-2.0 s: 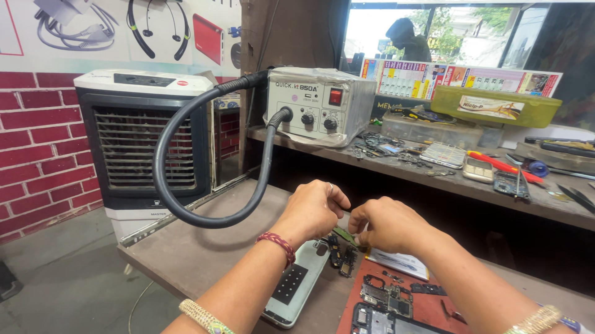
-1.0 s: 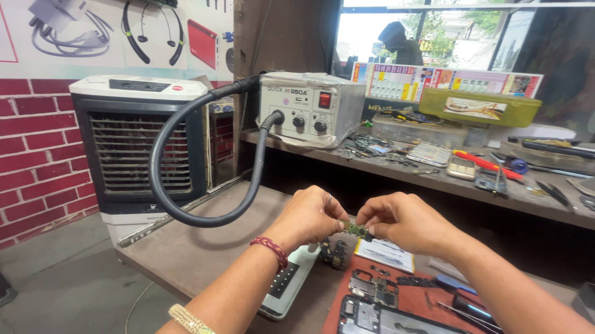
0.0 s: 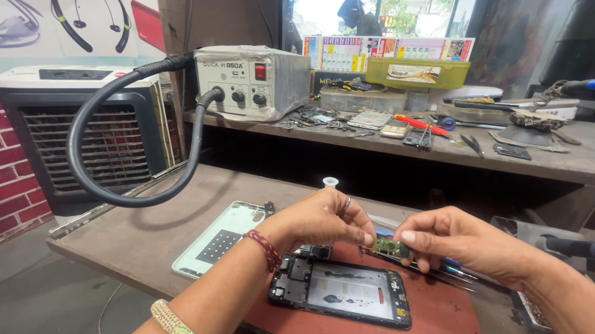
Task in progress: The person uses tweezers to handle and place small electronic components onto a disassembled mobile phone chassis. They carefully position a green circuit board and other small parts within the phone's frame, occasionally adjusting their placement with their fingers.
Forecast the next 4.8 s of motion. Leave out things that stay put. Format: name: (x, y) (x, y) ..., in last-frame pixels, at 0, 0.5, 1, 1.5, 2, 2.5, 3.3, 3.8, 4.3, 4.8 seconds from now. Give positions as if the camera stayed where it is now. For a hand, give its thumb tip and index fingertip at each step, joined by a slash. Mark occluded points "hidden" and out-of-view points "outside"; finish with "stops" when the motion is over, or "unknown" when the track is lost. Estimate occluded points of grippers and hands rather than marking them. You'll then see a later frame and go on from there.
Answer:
small green circuit board: (388, 249) (404, 271) (413, 264) (415, 260) (410, 255) (406, 257) (399, 284) (398, 287) (411, 260) (405, 273)
left hand: (372, 243)/(374, 240) (390, 251)/(391, 248) (396, 247)/(390, 246) (395, 246)/(393, 241) (389, 237)/(390, 237) (383, 235)/(390, 231) (395, 249)/(392, 242) (394, 260)/(392, 251) (400, 223)/(395, 217) (401, 239)/(401, 223)
right hand: (402, 237)/(395, 249) (404, 249)/(400, 259) (405, 246)/(401, 255) (407, 239)/(406, 254) (411, 241)/(400, 244) (408, 244)/(398, 243) (402, 276)/(393, 254) (401, 283)/(398, 264) (416, 244)/(402, 229) (400, 252)/(404, 242)

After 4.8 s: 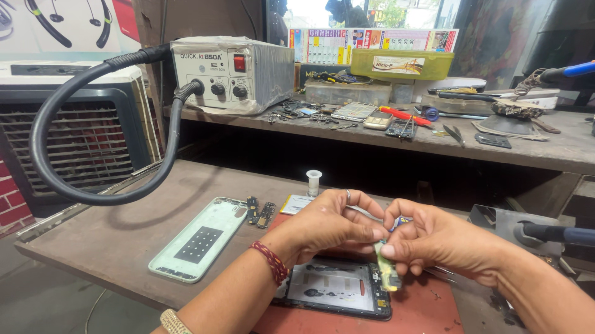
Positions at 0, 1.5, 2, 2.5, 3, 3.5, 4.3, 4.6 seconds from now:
small green circuit board: (387, 266) (379, 285) stops
left hand: (381, 231)/(382, 216) (377, 259)/(380, 245) (375, 264)/(375, 248) (373, 276)/(373, 254) (376, 297)/(377, 256) (374, 299)/(375, 256) (378, 300)/(379, 258) (379, 299)/(383, 261)
right hand: (381, 245)/(386, 234) (380, 282)/(400, 270) (380, 287)/(401, 281) (385, 288)/(403, 280) (384, 280)/(394, 275) (383, 285)/(399, 280) stops

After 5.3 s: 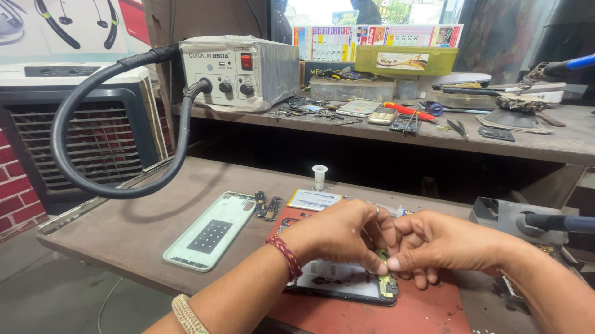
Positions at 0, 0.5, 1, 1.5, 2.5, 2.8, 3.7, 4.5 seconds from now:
small green circuit board: (386, 276) (380, 246) (336, 135) (294, 110) (299, 113) stops
phone motherboard with metal shields: (288, 225) (288, 225) (288, 225) (288, 225) (288, 225) (290, 224) (290, 209) (295, 211)
thin white antenna wire: hidden hidden (268, 104) (270, 134) (273, 187) (274, 186) (276, 182) (287, 188)
left hand: (379, 274)/(384, 247) (374, 215)/(374, 208) (280, 113)/(282, 110) (259, 113)/(260, 104) (275, 202)/(277, 190) (281, 227)/(282, 210) (286, 200)/(289, 186) (292, 205)/(300, 188)
right hand: (388, 265)/(398, 265) (380, 230)/(384, 226) (338, 129)/(335, 133) (303, 105)/(301, 105) (295, 211)/(291, 199) (294, 224)/(292, 213) (306, 203)/(302, 198) (327, 203)/(327, 203)

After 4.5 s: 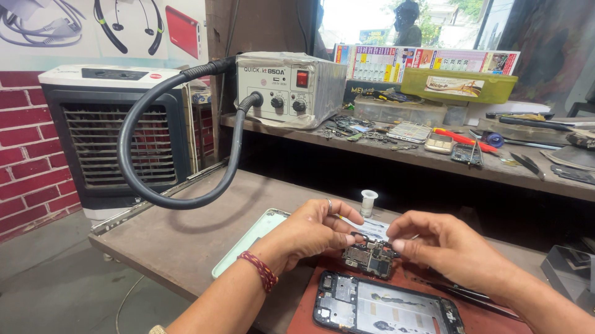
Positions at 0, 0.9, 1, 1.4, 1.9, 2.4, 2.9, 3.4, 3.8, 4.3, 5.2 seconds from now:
phone motherboard with metal shields: (369, 255) (359, 264) (363, 276) stops
blue toothbrush: (545, 304) (545, 304) (545, 304) (545, 304) (545, 304) (545, 304) (498, 270) (490, 282) (513, 318) (500, 316) outside
thin white antenna wire: (346, 221) hidden hidden hidden hidden (373, 242) hidden hidden hidden hidden hidden
left hand: (351, 240)/(359, 222) (342, 235)/(350, 224) (344, 240)/(352, 230) (360, 251)/(365, 248) (376, 259)/(375, 250) (379, 255)/(393, 253) (403, 283)/(406, 275) (420, 301)/(416, 289) (423, 291)/(424, 288) (418, 285)/(421, 283) (424, 292)/(425, 285)
right hand: (393, 243)/(390, 242) (380, 257)/(368, 247) (382, 258)/(371, 247) (423, 254)/(417, 250) (439, 277)/(437, 263) (452, 273)/(455, 266) (466, 261)/(465, 249) (481, 288)/(481, 273) (500, 320)/(492, 297) (489, 316)/(478, 302) outside

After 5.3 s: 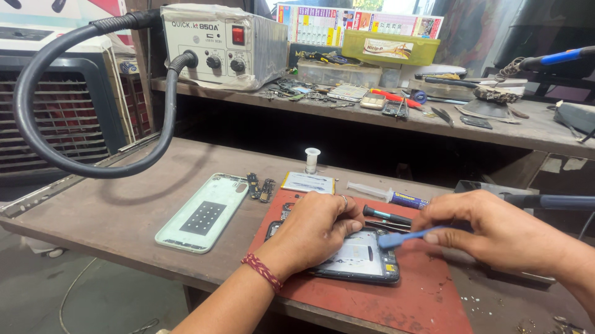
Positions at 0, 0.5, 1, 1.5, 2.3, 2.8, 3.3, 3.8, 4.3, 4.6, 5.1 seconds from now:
blue toothbrush: (420, 234) (421, 245) (414, 244) (402, 219) (374, 226) stops
black plastic speaker cover: hidden hidden hidden hidden (330, 203) (328, 205) (340, 199) (313, 181) (301, 180) stops
thin white antenna wire: hidden hidden hidden hidden hidden (301, 178) (311, 187) (288, 177) (274, 174) stops
left hand: (356, 226)/(357, 221) (356, 225)/(358, 222) (354, 225)/(360, 220) (338, 202)/(350, 198) (311, 176)/(317, 170) (309, 178)/(316, 172) (322, 189)/(323, 174) (298, 178)/(303, 170) (287, 175)/(279, 151) (289, 173)/(282, 158) (290, 174)/(284, 158)
right hand: (425, 244)/(415, 238) (426, 252)/(416, 246) (428, 251)/(419, 246) (406, 226)/(406, 222) (344, 202)/(331, 197) (342, 206)/(329, 197) (335, 194)/(323, 178) (321, 184)/(314, 172) (320, 201)/(313, 180) (324, 196)/(318, 182) (324, 200)/(315, 170)

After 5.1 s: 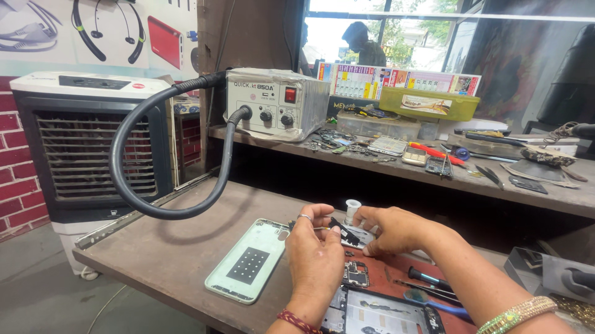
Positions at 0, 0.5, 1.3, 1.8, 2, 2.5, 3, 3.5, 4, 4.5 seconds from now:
black plastic speaker cover: (345, 233) (370, 250) (441, 307) (442, 325) (441, 326) (441, 329) (441, 333) (440, 333) outside outside
thin white antenna wire: (323, 228) (343, 238) hidden hidden hidden hidden hidden hidden hidden hidden
left hand: (336, 229)/(330, 213) (359, 240)/(365, 229) (416, 306)/(418, 292) (419, 325)/(422, 306) (419, 325)/(422, 306) (421, 327)/(424, 308) (422, 328)/(424, 307) (423, 330)/(427, 309) outside/(437, 321) outside/(438, 321)
right hand: (366, 256)/(355, 223) (372, 243)/(360, 236) (435, 293)/(427, 277) (441, 303)/(438, 297) (438, 303)/(439, 301) (443, 303)/(442, 303) (440, 306)/(437, 304) (441, 307)/(440, 308) (439, 311)/(436, 309) (440, 315)/(437, 314)

